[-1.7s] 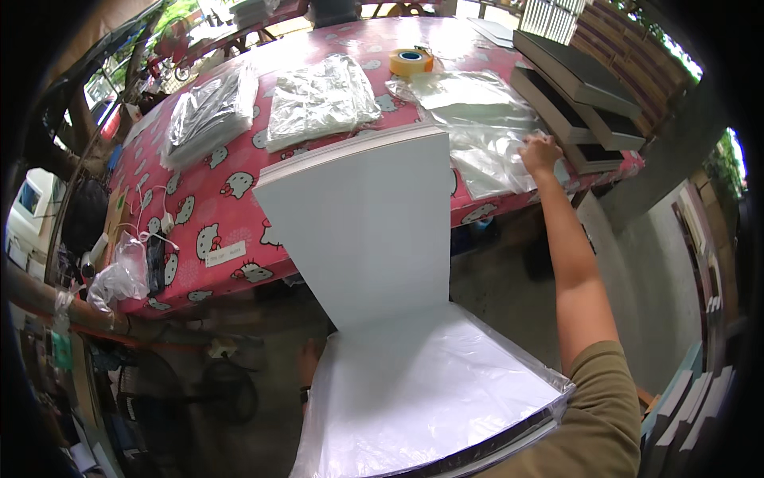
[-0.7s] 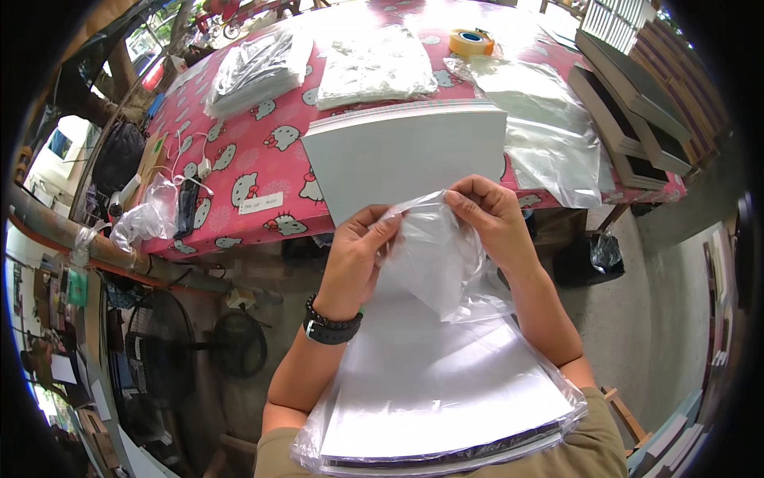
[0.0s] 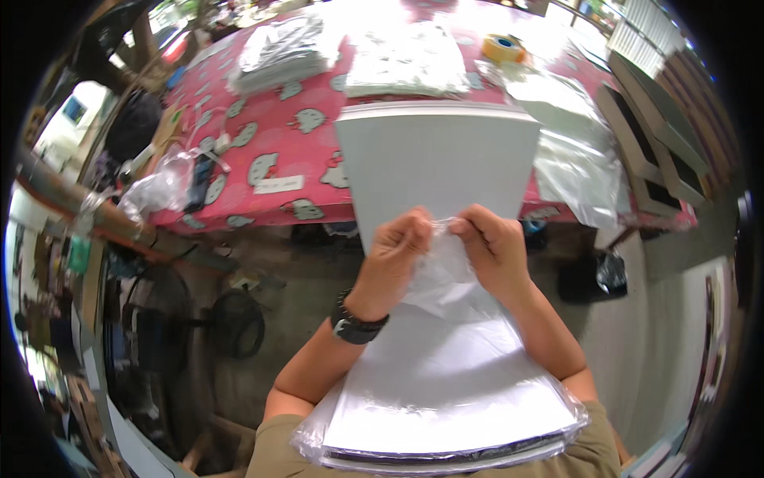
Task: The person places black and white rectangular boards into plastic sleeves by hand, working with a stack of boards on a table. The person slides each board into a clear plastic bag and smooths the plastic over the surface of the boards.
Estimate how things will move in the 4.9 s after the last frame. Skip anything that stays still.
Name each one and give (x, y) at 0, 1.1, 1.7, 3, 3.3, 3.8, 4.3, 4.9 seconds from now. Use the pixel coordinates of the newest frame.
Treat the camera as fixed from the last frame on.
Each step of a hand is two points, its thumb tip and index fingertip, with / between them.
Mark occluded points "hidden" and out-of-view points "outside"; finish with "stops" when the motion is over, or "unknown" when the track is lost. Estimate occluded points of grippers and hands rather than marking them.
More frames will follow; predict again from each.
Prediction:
black and white board: (436, 173) (436, 173) (451, 210) (531, 388) stops
clear plastic sleeve: (444, 272) (490, 326) (461, 174) (536, 395) stops
clear plastic sleeve: hidden hidden hidden (573, 148) (587, 160) (492, 292) (469, 285) (448, 291)
left hand: (423, 218)/(439, 235) (341, 345)/(388, 349) (345, 153)/(341, 118) (348, 268)/(345, 263) (309, 239)/(304, 230) (467, 244)/(461, 234) (438, 229)/(438, 230) (387, 227)/(398, 224)
right hand: (457, 222)/(460, 227) (485, 362)/(464, 335) (553, 162)/(553, 135) (582, 182)/(589, 184) (618, 162)/(617, 163) (487, 236)/(493, 228) (472, 234)/(479, 234) (520, 266)/(490, 259)

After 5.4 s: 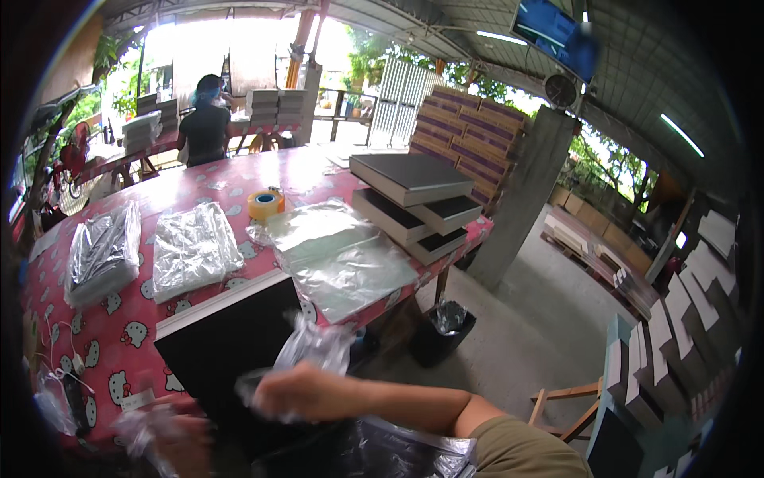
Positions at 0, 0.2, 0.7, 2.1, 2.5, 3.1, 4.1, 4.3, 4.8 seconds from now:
black and white board: (227, 347) (227, 347) (227, 347) (298, 432) outside outside stops
clear plastic sleeve: (308, 356) (297, 438) (352, 400) (296, 429) outside outside stops
clear plastic sleeve: (143, 430) (205, 434) hidden outside (227, 448) (219, 416) (287, 415) (284, 420) (315, 420)
left hand: (174, 433)/(165, 415) (279, 441)/(280, 424) (206, 443)/(206, 414) (224, 461)/(227, 454) (248, 457)/(236, 451) (196, 397)/(209, 362) (204, 450)/(210, 441) (254, 421)/(229, 401) (215, 471)/(235, 454)
right hand: (290, 392)/(283, 387) (284, 428)/(282, 419) (336, 366)/(323, 373) (362, 385)/(350, 383) (341, 392)/(341, 389) (332, 446)/(323, 442) (356, 319)/(340, 317) (289, 398)/(286, 398) (339, 388)/(330, 384)

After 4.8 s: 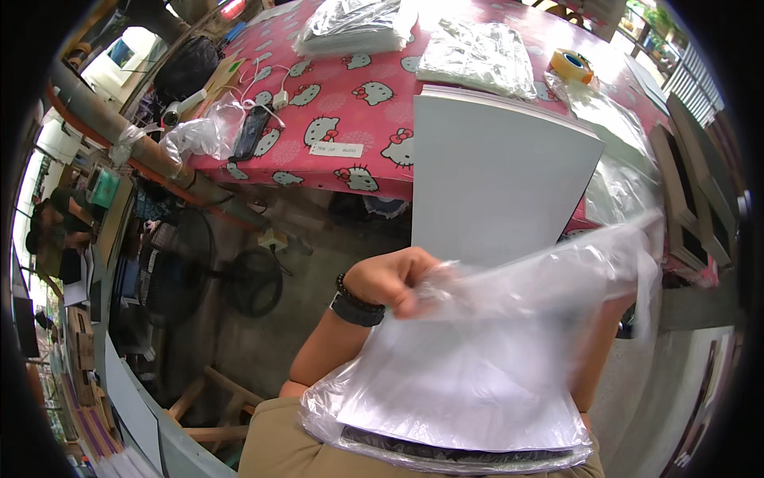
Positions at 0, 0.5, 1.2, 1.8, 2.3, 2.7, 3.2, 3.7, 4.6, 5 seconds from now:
black and white board: (495, 179) (495, 179) (500, 261) (462, 383) stops
clear plastic sleeve: (537, 293) (530, 182) (504, 256) (450, 379) (451, 389) (463, 390) stops
clear plastic sleeve: hidden hidden hidden hidden hidden (631, 189) (627, 186) (662, 191) (512, 282) (503, 275)
left hand: (397, 256)/(434, 256) (416, 148)/(404, 100) (378, 223)/(393, 215) (398, 246)/(397, 242) (409, 282)/(413, 272) (411, 271)/(410, 249) (407, 268)/(403, 243) (407, 227)/(397, 195) (501, 240)/(507, 243) (457, 210)/(497, 240)
right hand: (582, 287)/(575, 276) (625, 201)/(628, 170) (592, 277)/(587, 262) (560, 290)/(548, 283) (535, 292)/(533, 286) (601, 208)/(602, 207) (642, 205)/(635, 202) (700, 223)/(699, 214) (524, 238)/(524, 248) (547, 224)/(534, 229)

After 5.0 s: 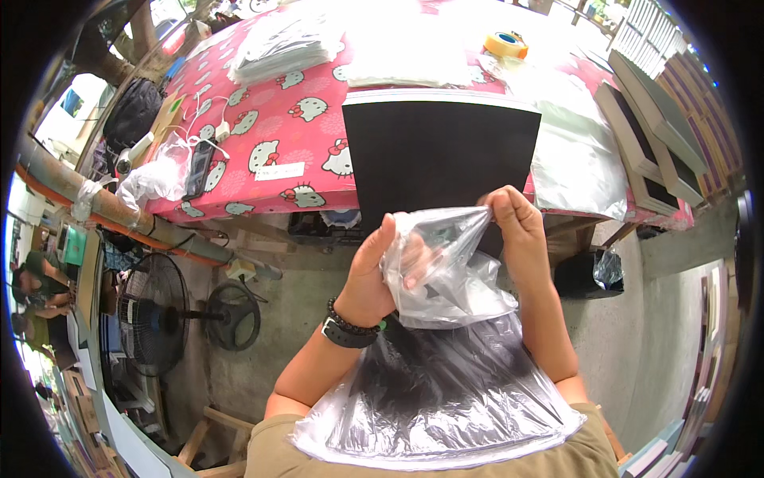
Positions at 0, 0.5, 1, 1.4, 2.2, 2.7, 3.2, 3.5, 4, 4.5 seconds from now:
black and white board: (439, 167) (439, 167) (439, 167) (439, 167) (424, 208) (432, 231) (470, 222) (482, 279) (479, 318) (437, 361)
clear plastic sleeve: (444, 269) (554, 244) (434, 307) (501, 317) (447, 166) (484, 204) (473, 218) (483, 278) (478, 319) (435, 364)
clear plastic sleeve: hidden (315, 262) (359, 216) (363, 247) (353, 237) (326, 238) (346, 284) (344, 266) (349, 267) (281, 231)
left hand: (389, 214)/(436, 235) (196, 259)/(199, 251) (350, 252)/(380, 272) (324, 353)/(358, 342) (341, 136)/(351, 107) (344, 171)/(347, 180) (368, 254)/(361, 265) (380, 280)/(375, 285) (378, 290)/(372, 288) (265, 176)/(259, 159)
right hand: (485, 207)/(474, 214) (645, 223)/(638, 210) (521, 367)/(513, 357) (528, 375)/(509, 366) (557, 167)/(551, 130) (601, 187)/(598, 168) (540, 259)/(533, 246) (516, 279)/(512, 273) (505, 278)/(503, 275) (461, 332)/(440, 315)

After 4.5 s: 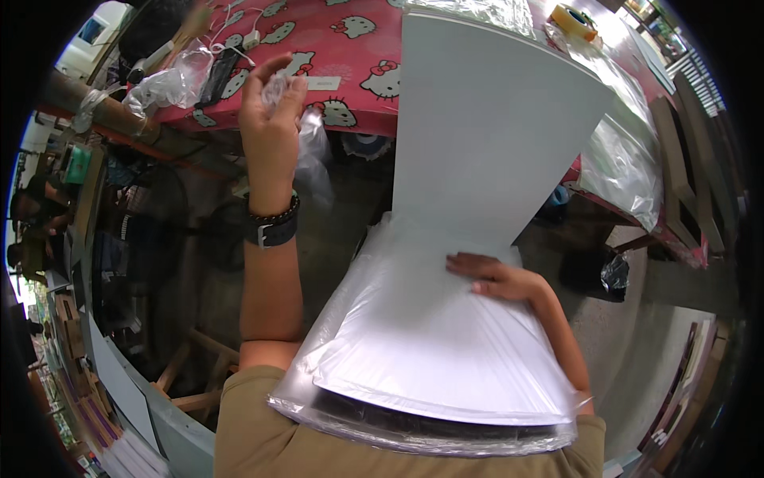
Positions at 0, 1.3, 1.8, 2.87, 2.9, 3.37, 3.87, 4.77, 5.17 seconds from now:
black and white board: (483, 131) (483, 131) (483, 131) (483, 131) (483, 131) (483, 131) (495, 151) (426, 330) (435, 336)
clear plastic sleeve: (304, 143) (538, 186) (642, 164) (491, 146) (497, 157) (649, 155) hidden (438, 340) (448, 343)
left hand: (297, 79)/(292, 61) (477, 169)/(474, 158) (430, 161)/(429, 167) (292, 115)/(342, 102) (290, 109)/(339, 96) (359, 120)/(354, 78) (360, 46)/(371, 44) (378, 210)/(374, 210) (365, 211)/(369, 224)
right hand: (477, 293)/(457, 270) (494, 180)/(496, 181) (580, 162)/(563, 169) (517, 293)/(510, 274) (529, 300)/(520, 280) (591, 198)/(589, 175) (641, 144)/(631, 137) (515, 242)/(513, 240) (519, 256)/(514, 261)

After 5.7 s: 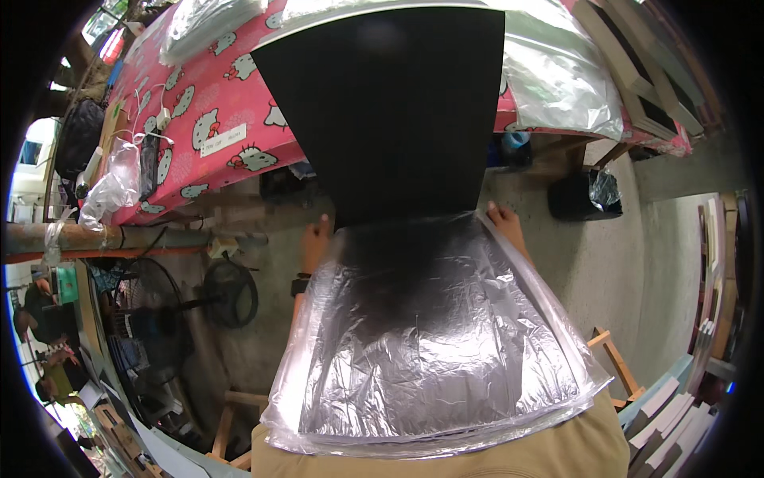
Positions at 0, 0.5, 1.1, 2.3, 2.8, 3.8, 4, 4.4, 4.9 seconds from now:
clear plastic sleeve: hidden (561, 68) (557, 73) (415, 208) (393, 197) (446, 196) (409, 207) (385, 227) (415, 183)
left hand: (327, 219)/(327, 231) (338, 227)/(341, 227) (337, 229)/(338, 226) (361, 213)/(367, 212) (346, 181)/(353, 175) (319, 195)/(304, 175) (436, 250)/(408, 196) (215, 192)/(271, 153) (236, 188)/(258, 145)
right hand: (487, 206)/(488, 213) (495, 191)/(500, 183) (578, 94)/(574, 98) (507, 46)/(520, 36) outside (608, 121)/(581, 154) (427, 183)/(443, 187) (541, 277)/(521, 271) (565, 146)/(557, 127)

